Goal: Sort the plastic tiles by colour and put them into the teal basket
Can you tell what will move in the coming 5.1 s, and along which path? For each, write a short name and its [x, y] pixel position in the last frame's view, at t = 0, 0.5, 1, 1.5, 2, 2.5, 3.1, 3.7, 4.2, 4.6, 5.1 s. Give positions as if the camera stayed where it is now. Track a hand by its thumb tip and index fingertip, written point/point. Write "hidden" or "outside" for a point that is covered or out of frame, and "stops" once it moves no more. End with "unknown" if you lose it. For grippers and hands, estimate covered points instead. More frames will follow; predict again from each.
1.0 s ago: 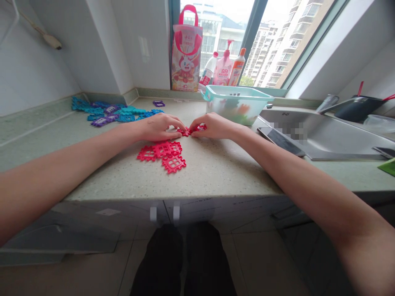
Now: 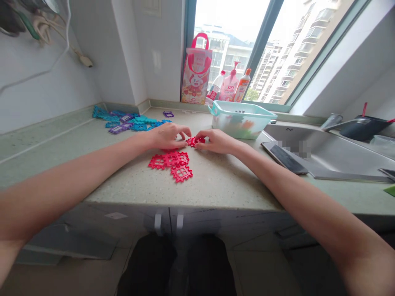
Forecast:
small stack of red plastic tiles: [197, 141] [196, 140] [196, 141] [197, 139] [241, 99] [234, 109] stops
bunch of red plastic tiles: [173, 164] [173, 164] [173, 164] [173, 164] [173, 164] [173, 164] [179, 158] [190, 149] [193, 151] [195, 151] [195, 149]
left hand: [187, 145]/[190, 139] [186, 145]/[190, 138] [180, 140]/[190, 142] [181, 138]/[185, 137] [183, 140]/[184, 140] [186, 142]/[185, 142] [168, 158]/[170, 148] [182, 146]/[178, 141] [187, 147]/[186, 142] [186, 147]/[187, 143] [185, 138]/[187, 142]
right hand: [194, 146]/[195, 144] [194, 147]/[193, 143] [195, 147]/[193, 142] [200, 146]/[194, 140] [237, 106]/[238, 98] [234, 107]/[230, 105] [182, 169]/[172, 159] [194, 150]/[189, 146] [193, 147]/[190, 144] [197, 148]/[193, 144] [194, 140]/[189, 133]

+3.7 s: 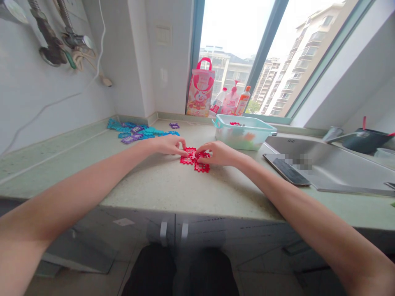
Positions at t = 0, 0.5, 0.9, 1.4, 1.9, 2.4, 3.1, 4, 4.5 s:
bunch of red plastic tiles: [195, 159] [198, 161] [200, 161] [200, 159] [198, 162] [196, 161] [201, 162] [205, 160] [199, 159]
left hand: [188, 156]/[184, 151] [192, 157]/[191, 153] [192, 157]/[192, 153] [191, 149]/[192, 152] [186, 148]/[190, 150] [187, 149]/[190, 150] [190, 155]/[191, 151] [189, 153]/[191, 151] [188, 152]/[191, 151]
right hand: [199, 160]/[194, 156] [198, 157]/[195, 154] [201, 158]/[198, 154] [199, 151]/[195, 144] [194, 163]/[190, 155] [196, 162]/[191, 154] [205, 162]/[201, 158] [210, 162]/[209, 158] [206, 160]/[200, 154]

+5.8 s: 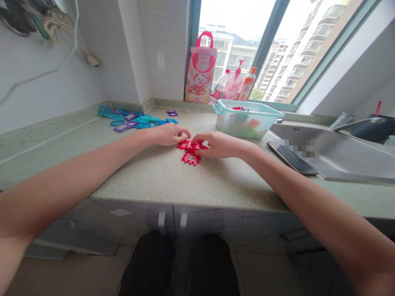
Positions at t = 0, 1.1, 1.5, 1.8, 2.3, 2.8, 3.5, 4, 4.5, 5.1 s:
right hand: [197, 153]/[191, 147] [199, 154]/[192, 150] [199, 154]/[191, 147] [199, 153]/[191, 148] [199, 154]/[191, 151] [200, 151]/[193, 144] [204, 151]/[199, 151] [205, 150]/[201, 148] [206, 148]/[202, 146] [199, 154]/[198, 156]

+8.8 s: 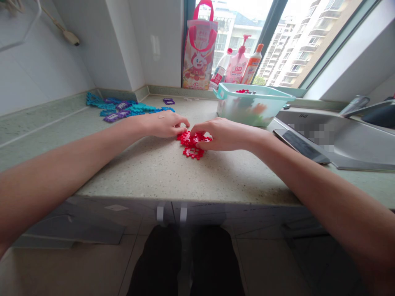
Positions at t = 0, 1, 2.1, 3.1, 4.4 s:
bunch of red plastic tiles: [193, 142] [194, 142] [194, 143] [194, 134] [197, 142]
right hand: [198, 143]/[198, 145] [198, 144]/[199, 146] [201, 144]/[197, 144] [199, 137]/[190, 131] [195, 155]/[189, 138]

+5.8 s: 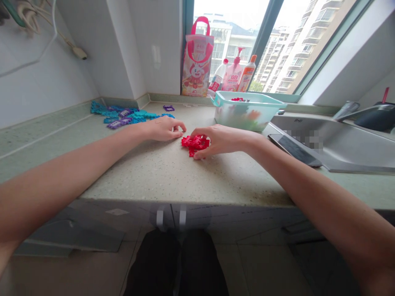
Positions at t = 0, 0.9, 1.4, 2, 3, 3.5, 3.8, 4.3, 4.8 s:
right hand: [194, 159]/[191, 143] [197, 153]/[193, 141] [196, 150]/[193, 145] [196, 149]/[195, 143] [198, 151]/[191, 141] [197, 149]/[194, 142] [198, 149]/[195, 142] [195, 151]/[195, 145] [195, 151]/[195, 147]

